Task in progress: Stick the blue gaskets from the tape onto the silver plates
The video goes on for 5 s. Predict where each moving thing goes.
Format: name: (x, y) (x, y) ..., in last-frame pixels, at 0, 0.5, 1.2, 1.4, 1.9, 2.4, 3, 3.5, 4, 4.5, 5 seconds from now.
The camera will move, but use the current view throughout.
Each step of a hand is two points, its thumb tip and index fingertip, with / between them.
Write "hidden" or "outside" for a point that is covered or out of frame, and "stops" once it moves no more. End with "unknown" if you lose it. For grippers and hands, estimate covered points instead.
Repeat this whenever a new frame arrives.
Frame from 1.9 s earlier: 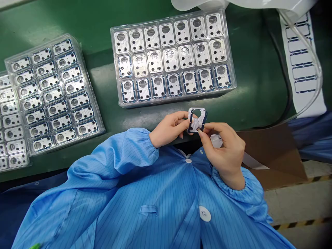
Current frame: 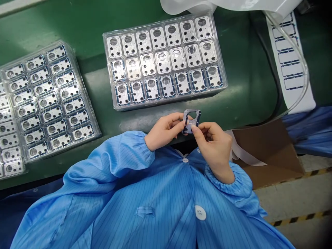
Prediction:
silver plate: (191, 122) (192, 122) (194, 124) (194, 124) (193, 125) (192, 125) (202, 124) (205, 121) (203, 121) (197, 120) (196, 121)
blue gasket: (191, 123) (192, 123) (194, 125) (194, 125) (193, 125) (192, 126) (201, 125) (205, 122) (203, 122) (196, 122) (196, 122)
left hand: (190, 123)/(193, 121) (194, 124)/(194, 122) (196, 123)/(194, 127) (196, 123)/(194, 127) (195, 121)/(191, 127) (197, 125)/(192, 130) (197, 141)/(200, 127) (200, 133)/(195, 135) (199, 133)/(191, 136) (197, 125)/(185, 136) (195, 122)/(186, 136)
right hand: (193, 127)/(196, 131) (195, 127)/(195, 132) (197, 125)/(198, 130) (198, 125)/(197, 130) (198, 125)/(197, 131) (197, 125)/(197, 132) (207, 122)/(205, 131) (200, 126)/(198, 128) (198, 128)/(196, 132) (200, 127)/(190, 124) (197, 127)/(191, 118)

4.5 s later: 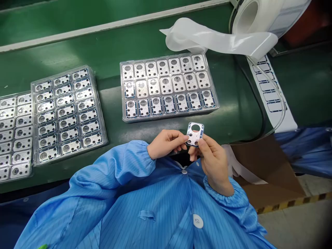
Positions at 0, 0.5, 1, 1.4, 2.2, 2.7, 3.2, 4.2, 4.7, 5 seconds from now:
silver plate: (195, 133) (194, 134) (197, 131) (198, 132) (199, 133) (200, 131) (199, 131) (199, 132) (197, 133) (203, 131)
blue gasket: (195, 135) (194, 135) (197, 132) (198, 133) (198, 133) (199, 132) (198, 132) (198, 133) (196, 134) (203, 132)
left hand: (195, 138)/(184, 147) (193, 135)/(186, 148) (194, 142)/(192, 143) (194, 141)/(191, 144) (193, 139)/(190, 143) (191, 138)/(189, 142) (192, 139)/(190, 143) (190, 140)/(188, 142) (185, 137)/(183, 144) (188, 142)/(183, 146)
right hand: (197, 140)/(189, 137) (195, 140)/(190, 132) (197, 137)/(193, 130) (197, 137)/(194, 130) (197, 139)/(196, 130) (197, 138)/(196, 128) (196, 138)/(195, 129) (196, 139)/(195, 131) (196, 140)/(194, 133) (203, 138)/(198, 132)

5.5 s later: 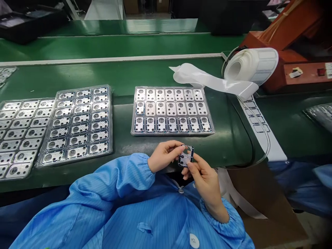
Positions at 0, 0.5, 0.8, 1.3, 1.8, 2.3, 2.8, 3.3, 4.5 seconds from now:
silver plate: (186, 156) (179, 161) (182, 155) (168, 134) (158, 118) (150, 106) stops
blue gasket: (186, 157) (179, 163) (182, 157) hidden hidden hidden hidden (150, 107) (150, 107)
white tape strip with blue gaskets: (260, 126) (260, 126) (260, 126) (260, 126) (260, 126) (260, 126) (262, 130) (263, 133) (280, 136)
left hand: (188, 148)/(187, 149) (189, 150)/(183, 154) (185, 148)/(185, 146) (148, 104)/(149, 100) (155, 116)/(153, 108) (156, 112)/(154, 106) unknown
right hand: (188, 162)/(184, 152) (184, 165)/(185, 176) (194, 166)/(188, 167) (210, 174)/(200, 172) (222, 172)/(212, 171) (237, 168)/(222, 169) unknown

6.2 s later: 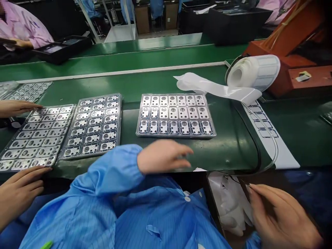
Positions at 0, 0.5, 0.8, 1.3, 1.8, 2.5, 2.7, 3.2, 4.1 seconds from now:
silver plate: (163, 112) (163, 112) (163, 112) (163, 112) (177, 124) (192, 152) stops
blue gasket: hidden (210, 168) (212, 166) (210, 165) (216, 161) (196, 154) stops
left hand: (190, 166)/(192, 155) (164, 118)/(163, 107) (164, 117)/(162, 104) (164, 117)/(162, 105) (180, 127)/(177, 124) (191, 152)/(193, 150) (193, 151)/(194, 150) stops

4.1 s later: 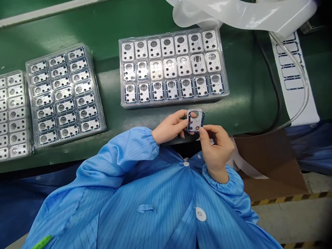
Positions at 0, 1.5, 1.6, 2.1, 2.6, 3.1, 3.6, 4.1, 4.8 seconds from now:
right hand: (201, 130)/(200, 130) (201, 129)/(200, 130) (201, 129)/(201, 129) (200, 129)/(200, 130) (200, 129)/(200, 129) (198, 131)/(199, 129) (198, 132)/(198, 129) (197, 139)/(195, 125) (201, 136)/(200, 126)

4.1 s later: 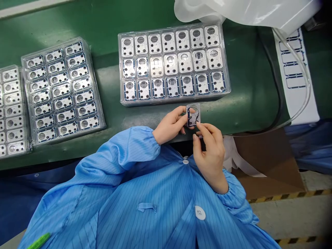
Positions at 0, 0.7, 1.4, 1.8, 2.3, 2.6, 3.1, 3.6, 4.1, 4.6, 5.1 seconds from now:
silver plate: (193, 115) (195, 118) (195, 118) (196, 122) (197, 124) (197, 125) (199, 126) (199, 127) (200, 127) (207, 123) (202, 126)
blue gasket: (193, 118) (195, 120) (195, 121) (197, 123) (197, 125) (197, 126) (198, 128) (198, 128) (200, 128) (205, 124) (201, 127)
left hand: (191, 115)/(195, 113) (192, 117)/(196, 116) (196, 117)/(198, 117) (195, 120)/(201, 118) (196, 122)/(202, 120) (197, 123)/(203, 120) (196, 122)/(204, 122) (199, 129)/(200, 122) (201, 123)/(203, 124) (199, 132)/(200, 127) (200, 127)/(197, 125)
right hand: (197, 137)/(195, 123) (202, 134)/(200, 125) (203, 136)/(200, 124) (208, 133)/(206, 123) (206, 124)/(201, 124) (204, 122)/(202, 125) (206, 122)/(202, 125) (206, 123)/(203, 127) (208, 122)/(205, 126) (207, 123)/(222, 107) (209, 122)/(211, 123)

